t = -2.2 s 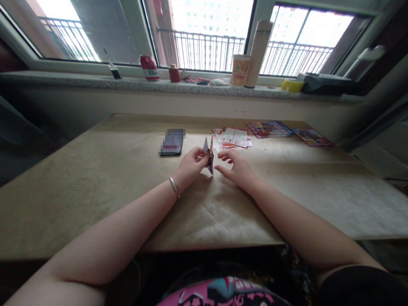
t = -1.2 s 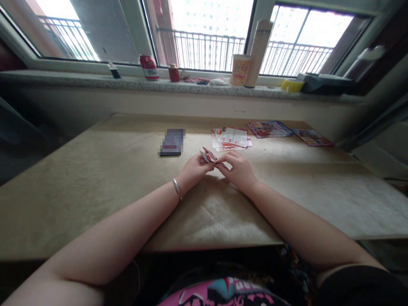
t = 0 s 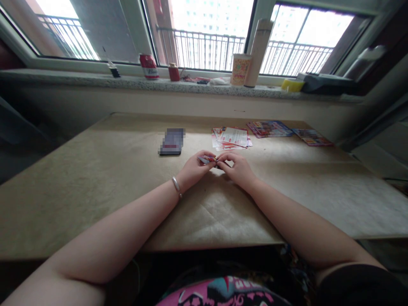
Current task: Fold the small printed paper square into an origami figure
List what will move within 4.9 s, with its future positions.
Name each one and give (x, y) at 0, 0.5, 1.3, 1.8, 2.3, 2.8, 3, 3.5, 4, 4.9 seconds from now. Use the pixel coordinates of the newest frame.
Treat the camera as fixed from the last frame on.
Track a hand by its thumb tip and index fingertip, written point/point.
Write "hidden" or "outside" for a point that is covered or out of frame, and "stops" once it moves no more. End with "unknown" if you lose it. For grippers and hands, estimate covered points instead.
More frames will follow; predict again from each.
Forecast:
small folded printed paper: (211, 161) (212, 161) (213, 164) (213, 161) (214, 168) (215, 170) (215, 170) (219, 171) stops
left hand: (219, 164)/(214, 158) (219, 164)/(217, 160) (216, 158)/(219, 162) (207, 150)/(207, 162) (214, 166)/(215, 155) (215, 169)/(215, 168) (215, 172)/(215, 171) (214, 169)/(217, 168) (217, 170)/(218, 169) (218, 169)/(218, 172)

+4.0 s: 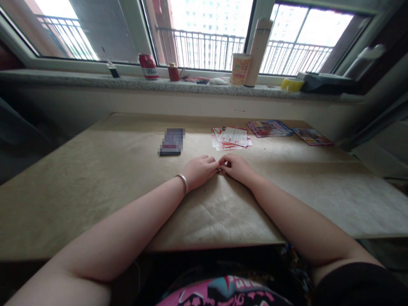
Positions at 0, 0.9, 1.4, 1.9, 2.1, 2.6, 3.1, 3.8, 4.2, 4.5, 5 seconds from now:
right hand: (221, 167)/(219, 167) (221, 167)/(219, 167) (222, 166)/(219, 166) (223, 167)/(222, 168) (226, 167)/(226, 168) (232, 167)/(229, 167) (234, 166)/(228, 165) (230, 166)/(219, 167) (224, 166)/(217, 161) (218, 163)/(215, 161) (221, 163)/(220, 164)

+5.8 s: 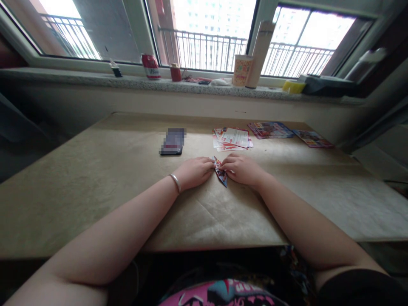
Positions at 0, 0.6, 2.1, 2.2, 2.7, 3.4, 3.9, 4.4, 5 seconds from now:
left hand: (213, 172)/(216, 169) (218, 179)/(218, 171) (215, 172)/(214, 171) (215, 171)/(213, 170) (215, 171)/(214, 169) (214, 167)/(212, 170) stops
right hand: (226, 172)/(219, 171) (227, 175)/(219, 173) (221, 171)/(221, 170) (221, 172)/(221, 170) (219, 171)/(219, 170) (218, 166)/(220, 169) (220, 172)/(218, 170) (219, 166)/(221, 170) (219, 167)/(222, 171)

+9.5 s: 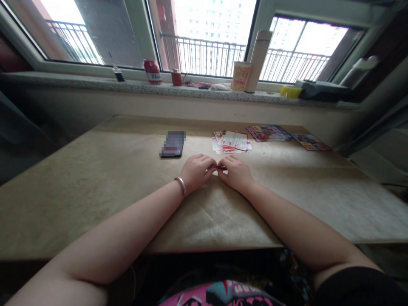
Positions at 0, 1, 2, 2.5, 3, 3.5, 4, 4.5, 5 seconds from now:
small folded printed paper: (218, 168) (214, 160) (215, 160) (216, 159) (217, 159) (218, 161) (220, 162) (217, 173) (217, 177)
left hand: (216, 169)/(215, 168) (210, 162)/(209, 162) (217, 169)/(215, 162) (219, 168)/(214, 163) (219, 168)/(216, 164) (219, 171)/(217, 167) (219, 170)/(218, 170) (216, 174)/(217, 171) (214, 175)/(215, 175)
right hand: (219, 170)/(219, 169) (222, 163)/(222, 156) (219, 166)/(219, 156) (218, 167)/(219, 165) (221, 164)/(219, 162) (220, 166)/(220, 164) (221, 166)/(220, 168) (217, 173)/(219, 172) (220, 177)/(218, 174)

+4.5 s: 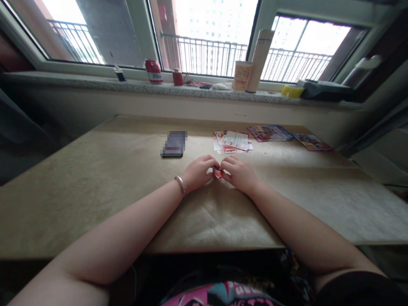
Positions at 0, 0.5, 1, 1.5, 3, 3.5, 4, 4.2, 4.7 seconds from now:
left hand: (217, 173)/(218, 171) (215, 175)/(216, 175) (213, 176)/(213, 176) (215, 176)/(212, 177) (216, 174)/(215, 174) (216, 170)/(215, 172) stops

